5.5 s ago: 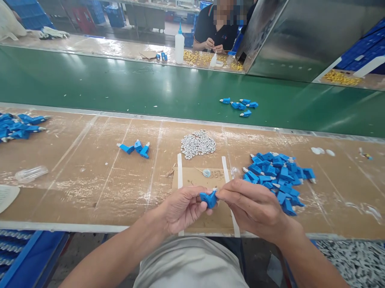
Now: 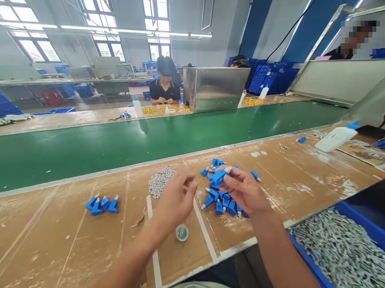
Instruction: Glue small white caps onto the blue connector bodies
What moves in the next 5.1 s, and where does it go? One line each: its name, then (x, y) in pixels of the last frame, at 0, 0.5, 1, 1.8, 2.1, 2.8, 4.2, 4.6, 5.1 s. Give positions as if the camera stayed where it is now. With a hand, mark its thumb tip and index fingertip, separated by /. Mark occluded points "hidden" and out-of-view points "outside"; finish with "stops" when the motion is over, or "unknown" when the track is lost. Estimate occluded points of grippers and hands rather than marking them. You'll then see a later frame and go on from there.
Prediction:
blue connector body with white tip: (219, 177) (299, 202) (250, 165) (292, 185) (265, 201) (164, 223) (156, 235) (173, 242) (177, 243)
pile of blue connector bodies: (227, 192) (227, 192) (228, 184) (234, 187) stops
thin wooden glue stick: hidden hidden hidden hidden hidden hidden hidden (192, 225) (182, 230)
left hand: (195, 184)/(197, 181) (218, 160)/(215, 157) unknown
right hand: (227, 177)/(221, 172) (304, 200)/(303, 196) (252, 159)/(250, 158) (299, 186)/(298, 187) (274, 206)/(269, 197) (196, 231)/(195, 224) (187, 231)/(181, 234) (198, 217)/(201, 212) (189, 225)/(190, 224)

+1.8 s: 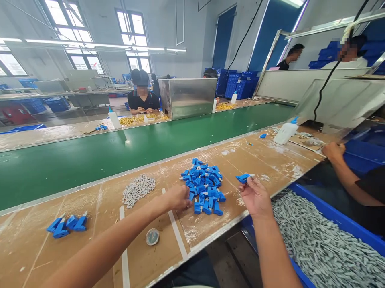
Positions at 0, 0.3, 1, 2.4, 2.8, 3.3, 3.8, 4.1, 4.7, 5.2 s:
blue connector body with white tip: (244, 178) (212, 195) (126, 234) (119, 249) (135, 252) (139, 252) (140, 252) (141, 252) (137, 253) (126, 251)
thin wooden glue stick: hidden hidden hidden hidden (156, 230) (139, 237) (141, 236) (140, 237) (144, 233) hidden
left hand: (190, 204)/(185, 203) (185, 205)/(187, 200) (122, 229)/(131, 225) (118, 243)/(124, 241) (132, 245)/(141, 245) (135, 245)/(145, 245) (137, 245)/(146, 245) (139, 244)/(145, 246) (135, 247)/(142, 246) (123, 247)/(129, 244)
right hand: (247, 178)/(249, 179) (217, 198)/(215, 191) (162, 237)/(164, 230) (153, 239)/(148, 242) (160, 222)/(164, 216) (147, 230)/(146, 229) (147, 232)/(146, 229) (146, 233)/(144, 232) (151, 228)/(149, 226) (159, 224)/(162, 221)

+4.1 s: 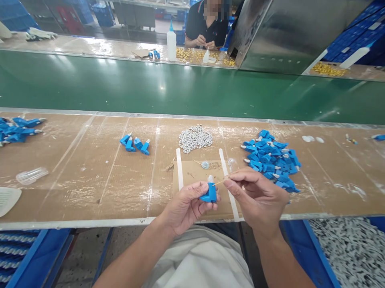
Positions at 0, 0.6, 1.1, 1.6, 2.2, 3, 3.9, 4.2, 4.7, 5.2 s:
blue connector body with white tip: (210, 193) (205, 192) (189, 184) (177, 179) (176, 179) (211, 180) (212, 181) (211, 180) (212, 180) (214, 183)
left hand: (208, 186)/(215, 190) (202, 186)/(210, 188) (185, 179)/(191, 180) (171, 169)/(172, 172) (172, 171)/(173, 168) (213, 166)/(216, 172) (217, 169)/(219, 169) (217, 168)/(218, 169) (218, 170)/(219, 170) (221, 171)/(227, 172)
right hand: (227, 182)/(230, 180) (235, 180)/(241, 178) (222, 175)/(222, 173) (207, 147)/(204, 149) (204, 148)/(201, 148) (226, 167)/(222, 172) (224, 168)/(221, 173) (221, 167)/(220, 172) (221, 168)/(220, 172) (225, 172)/(222, 164)

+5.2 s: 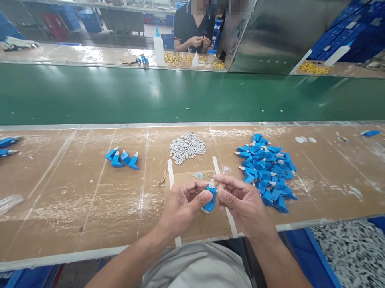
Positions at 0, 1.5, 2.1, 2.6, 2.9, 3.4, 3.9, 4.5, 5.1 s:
blue connector body with white tip: (210, 198) (101, 158) stops
blue connector body with white tip: hidden hidden (266, 155) (237, 194) (174, 175) (185, 190) (185, 191) (183, 191) (197, 201)
thin wooden glue stick: hidden hidden hidden hidden hidden hidden (202, 196) (208, 204) (221, 196)
left hand: (215, 193)/(221, 193) (143, 165)/(141, 158) (226, 180)/(236, 157) (234, 200)/(269, 190) (176, 173)/(181, 169) (183, 184)/(190, 184) (183, 185)/(189, 188) (182, 185)/(189, 187) (195, 195)/(203, 195)

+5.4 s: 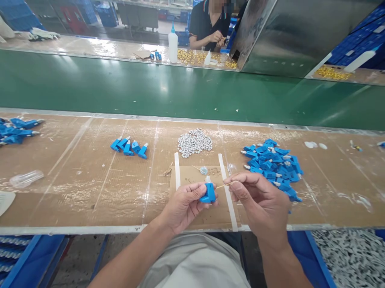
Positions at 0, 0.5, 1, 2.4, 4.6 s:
blue connector body with white tip: (209, 193) (209, 194) (209, 193) (184, 186) (201, 185)
left hand: (208, 186)/(216, 191) (208, 186)/(216, 194) (207, 187)/(216, 194) (181, 181)/(188, 180) (202, 179)/(211, 178)
right hand: (234, 183)/(232, 182) (228, 183)/(226, 182) (226, 184)/(224, 183) (223, 161)/(222, 164) (219, 185)/(217, 187)

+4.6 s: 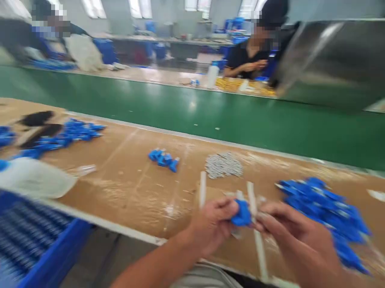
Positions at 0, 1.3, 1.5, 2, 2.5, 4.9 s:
blue connector body with white tip: (241, 213) (248, 214) (252, 215) (251, 212) (248, 210) (184, 147)
small white cap: (255, 217) (254, 214) (256, 215) (242, 207) (236, 203) hidden
left hand: (245, 208)/(252, 209) (248, 212)/(256, 210) (254, 216)/(263, 213) (242, 213)/(254, 214) (237, 214)/(247, 212) (326, 215)/(312, 184)
right hand: (264, 220)/(259, 221) (255, 215)/(260, 221) (260, 218)/(265, 224) (273, 198)/(259, 196) (265, 204)/(245, 197) (368, 190)/(331, 186)

